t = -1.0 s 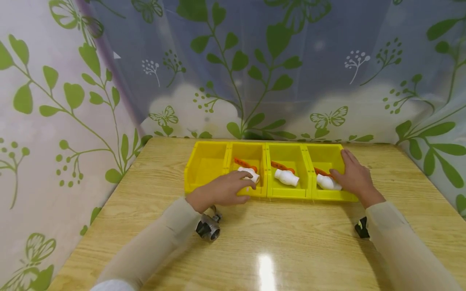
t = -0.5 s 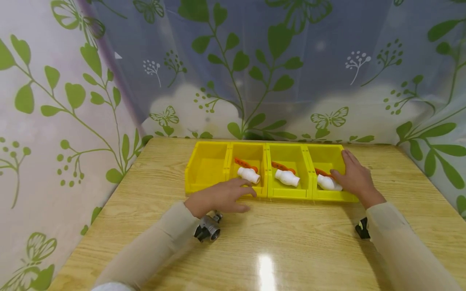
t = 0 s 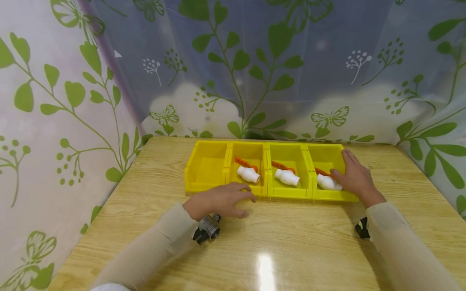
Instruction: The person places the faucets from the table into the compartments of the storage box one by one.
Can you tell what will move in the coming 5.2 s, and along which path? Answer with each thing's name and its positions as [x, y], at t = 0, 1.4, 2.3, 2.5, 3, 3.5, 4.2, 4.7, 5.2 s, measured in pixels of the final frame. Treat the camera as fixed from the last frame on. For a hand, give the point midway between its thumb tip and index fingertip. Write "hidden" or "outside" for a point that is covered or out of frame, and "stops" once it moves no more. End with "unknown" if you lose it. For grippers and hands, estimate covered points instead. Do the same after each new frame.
left hand: [251, 205] [230, 207] [221, 219] [221, 221] [222, 227] [222, 230] [218, 231] stops

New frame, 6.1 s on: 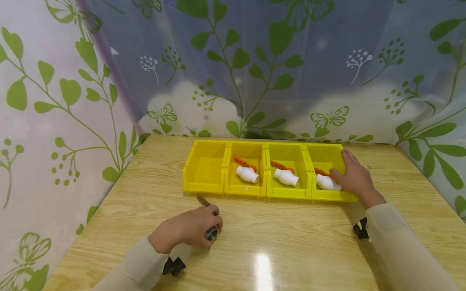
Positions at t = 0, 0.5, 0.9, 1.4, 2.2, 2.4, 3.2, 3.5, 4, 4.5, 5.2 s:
metal faucet valve with dark lever handle: [210, 226] [207, 225] [208, 224] [209, 221] [208, 215] [209, 213] [208, 206] [209, 204] [209, 200] [209, 196] [208, 191]
left hand: [215, 231] [213, 231] [214, 229] [214, 227] [215, 220] [216, 219] [215, 211] [216, 209] [216, 205] [217, 201] [216, 195]

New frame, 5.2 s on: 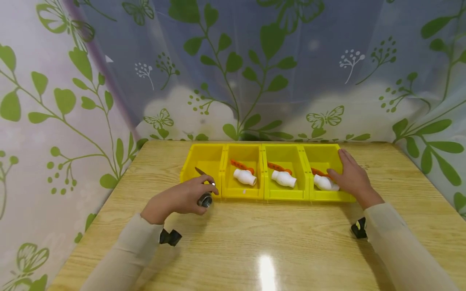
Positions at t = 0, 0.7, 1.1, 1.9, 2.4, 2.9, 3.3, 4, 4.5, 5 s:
metal faucet valve with dark lever handle: [205, 195] [205, 192] [205, 190] [205, 184] [205, 183] [206, 179] [208, 176] [205, 172] stops
left hand: [213, 199] [213, 196] [214, 193] [214, 187] [214, 185] [216, 181] [217, 178] [214, 174] stops

